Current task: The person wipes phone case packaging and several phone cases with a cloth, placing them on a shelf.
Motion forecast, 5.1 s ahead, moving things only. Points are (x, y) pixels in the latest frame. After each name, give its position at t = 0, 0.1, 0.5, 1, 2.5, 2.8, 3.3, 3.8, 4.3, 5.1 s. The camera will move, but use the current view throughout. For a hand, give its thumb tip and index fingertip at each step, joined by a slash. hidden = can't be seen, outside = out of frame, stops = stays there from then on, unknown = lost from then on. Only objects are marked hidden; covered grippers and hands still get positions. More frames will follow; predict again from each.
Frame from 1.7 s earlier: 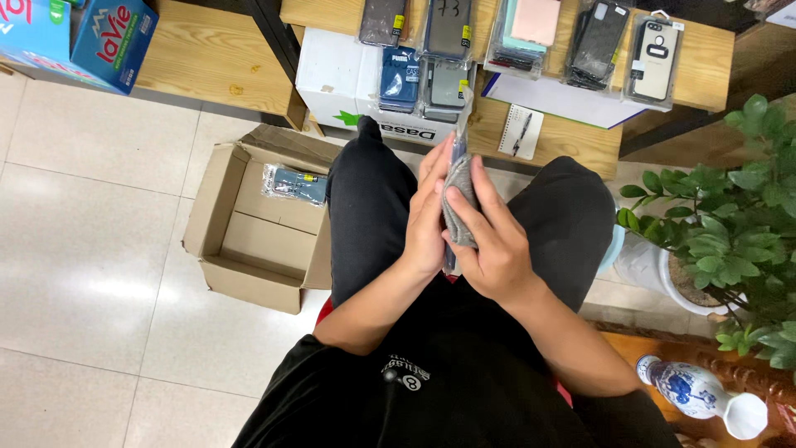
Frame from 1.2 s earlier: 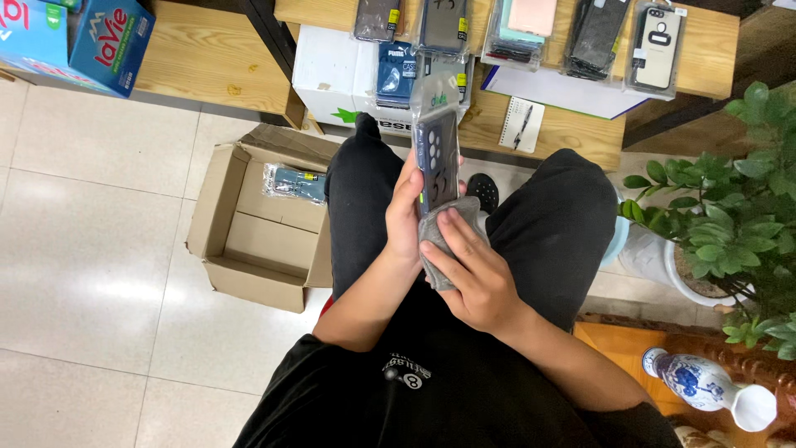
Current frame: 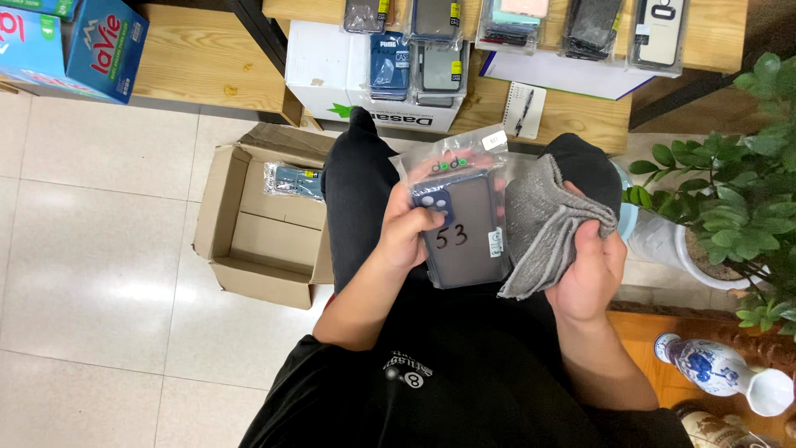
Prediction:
navy phone case in clear bag marked 53: (460, 218) (463, 222) (458, 289) (460, 301) (470, 243) (461, 275) (464, 286) (482, 248) (465, 254) (475, 257)
grey cloth: (547, 227) (549, 226) (490, 211) (497, 213) (556, 187) (487, 194) (472, 203) (510, 179) (496, 204) (493, 195)
left hand: (451, 221)/(469, 143) (453, 226)/(472, 144) (488, 244)/(494, 180) (476, 280)/(492, 250) (475, 249)/(482, 152) (475, 241)/(485, 179) (492, 229)/(495, 159) (484, 245)/(501, 174) (468, 250)/(491, 159) (481, 250)/(500, 219)
right hand: (587, 218)/(565, 191) (588, 224)/(570, 193) (458, 276)/(463, 229) (465, 274)/(459, 225) (564, 199)/(574, 169) (466, 222)/(464, 197) (460, 229)/(451, 206) (511, 171)/(510, 150) (496, 229)/(484, 208) (477, 191)/(466, 167)

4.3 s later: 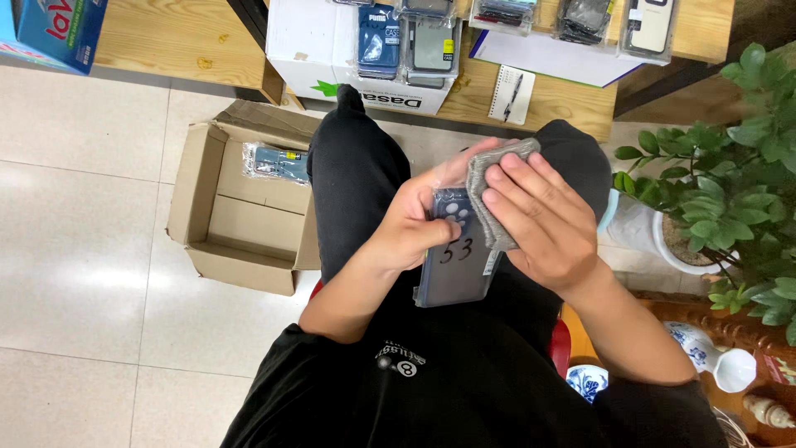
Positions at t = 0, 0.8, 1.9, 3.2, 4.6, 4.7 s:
navy phone case in clear bag marked 53: (459, 239) (468, 242) (429, 184) (418, 177) (469, 227) (477, 230)
grey cloth: (495, 187) (492, 178) (460, 228) (468, 244) (503, 154) (518, 144)
left hand: (463, 234)/(489, 141) (473, 236)/(495, 203) (422, 178)/(427, 85) (404, 169)/(404, 84) (467, 234)/(482, 147) (469, 237)/(488, 146)
right hand: (494, 213)/(483, 191) (475, 173)/(464, 148) (463, 240)/(449, 227) (468, 249)/(463, 232) (504, 164)/(499, 149) (519, 147)/(519, 132)

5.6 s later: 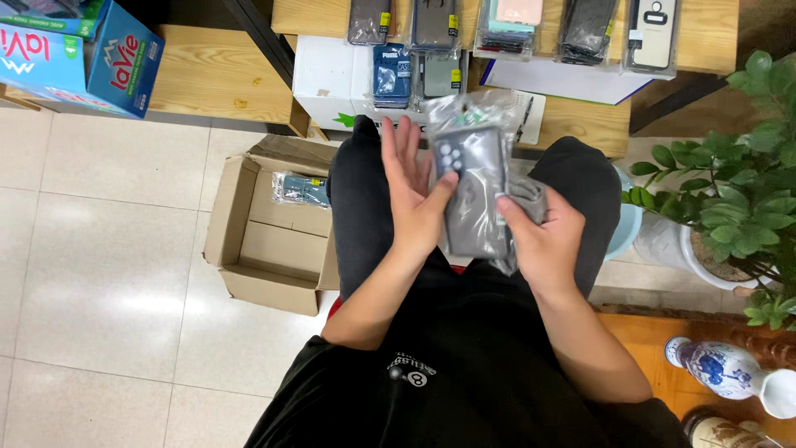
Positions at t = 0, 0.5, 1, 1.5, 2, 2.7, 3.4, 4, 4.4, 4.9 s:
navy phone case in clear bag marked 53: (471, 180) (442, 156) (452, 161) (455, 159) (474, 147) (486, 198) (446, 153) (446, 151) (480, 154) (470, 157)
grey cloth: (522, 209) (534, 198) (544, 177) (463, 235) (461, 214) (488, 139) (551, 153) (527, 189) (473, 197) (462, 194)
left hand: (454, 177)/(391, 121) (411, 168)/(450, 122) (411, 168)/(474, 141) (413, 162)/(480, 153) (430, 184)/(480, 184) (458, 199)/(493, 165) (407, 159)/(451, 129) (408, 162)/(453, 132) (438, 180)/(476, 172) (427, 170)/(471, 164)
right hand: (497, 200)/(510, 184) (558, 188)/(549, 174) (555, 181)/(572, 137) (430, 290)/(407, 246) (439, 253)/(420, 209) (477, 143)/(491, 93) (605, 136)/(567, 111) (578, 193)/(535, 184) (500, 180)/(484, 178) (472, 225)/(473, 174)

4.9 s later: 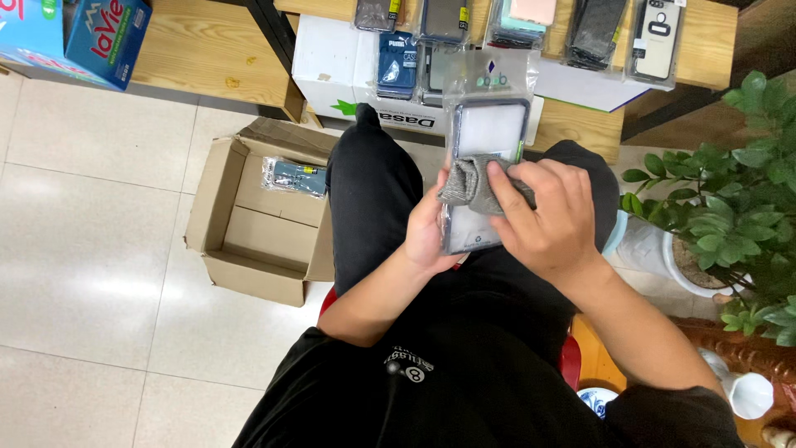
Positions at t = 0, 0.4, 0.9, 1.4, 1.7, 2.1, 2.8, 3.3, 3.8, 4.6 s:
navy phone case in clear bag marked 53: (485, 147) (496, 152) (510, 186) (474, 149) (502, 200) (492, 171) (481, 180) (474, 216) (484, 200) (488, 231)
grey cloth: (479, 184) (447, 243) (509, 126) (462, 245) (511, 174) (572, 137) (476, 217) (480, 174) (518, 166) (479, 176)
left hand: (439, 158)/(485, 154) (454, 165)/(511, 168) (489, 190)/(520, 156) (439, 148)/(493, 139) (474, 178)/(500, 158) (458, 172)/(485, 142) (468, 182)/(474, 132) (472, 224)/(483, 161) (476, 199)/(483, 139) (479, 215)/(490, 191)
right hand: (487, 216)/(491, 164) (469, 234)/(456, 226) (543, 111)/(537, 103) (487, 241)/(473, 233) (542, 171)/(525, 156) (594, 141)/(588, 120) (507, 213)/(477, 195) (523, 165)/(491, 151) (535, 170)/(536, 146) (510, 171)/(487, 156)

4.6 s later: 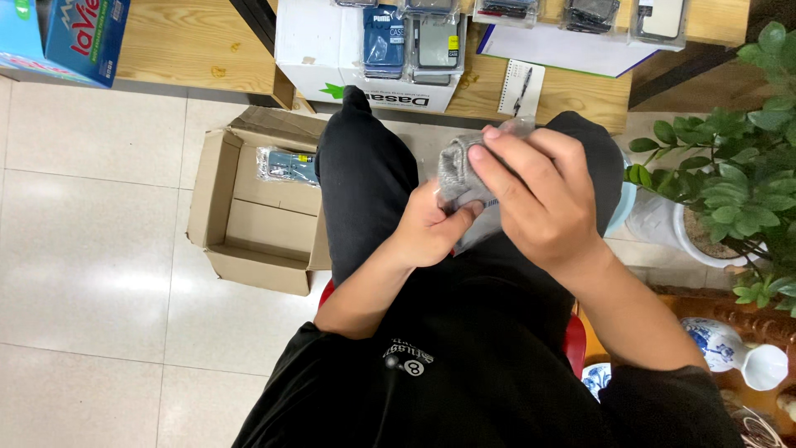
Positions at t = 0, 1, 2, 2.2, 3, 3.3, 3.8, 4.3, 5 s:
navy phone case in clear bag marked 53: (483, 221) (463, 213) (474, 220) (462, 249) (472, 208) (460, 230) (462, 204) (427, 167) (466, 209)
grey cloth: (463, 171) (454, 164) (479, 163) (432, 188) (519, 118) (446, 174) (480, 140) (507, 216) (496, 214)
left hand: (473, 205)/(483, 180) (472, 207)/(481, 214) (484, 211)/(485, 127) (497, 212)/(501, 138) (470, 206)/(477, 124) (475, 205)/(477, 119) (464, 197)/(466, 125) (410, 130)/(414, 111) (478, 171)/(476, 154)
right hand: (496, 164)/(471, 148) (465, 153)/(445, 151) (502, 172)/(488, 150) (454, 198)/(425, 178) (550, 127)/(526, 105) (486, 175)/(453, 162) (513, 141)/(490, 126) (523, 206)/(520, 188) (523, 212)/(496, 207)

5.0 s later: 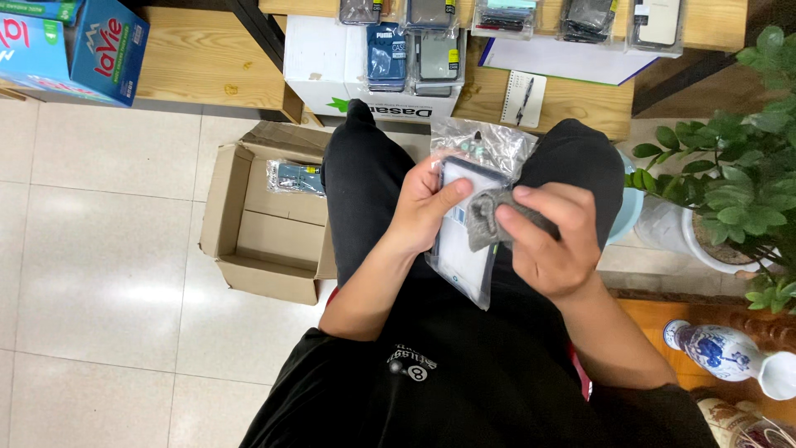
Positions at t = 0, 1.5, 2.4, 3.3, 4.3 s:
navy phone case in clear bag marked 53: (466, 214) (473, 210) (525, 126) (514, 130) (515, 133)
grey cloth: (494, 218) (504, 202) (546, 193) (488, 171) (515, 137)
left hand: (477, 177)/(475, 161) (478, 165)/(476, 157) (477, 228)/(464, 115) (478, 193)/(485, 171) (479, 205)/(486, 180)
right hand: (520, 215)/(494, 211) (534, 196)/(508, 188) (545, 175)/(541, 152) (525, 171)/(505, 157) (554, 143)/(536, 127)

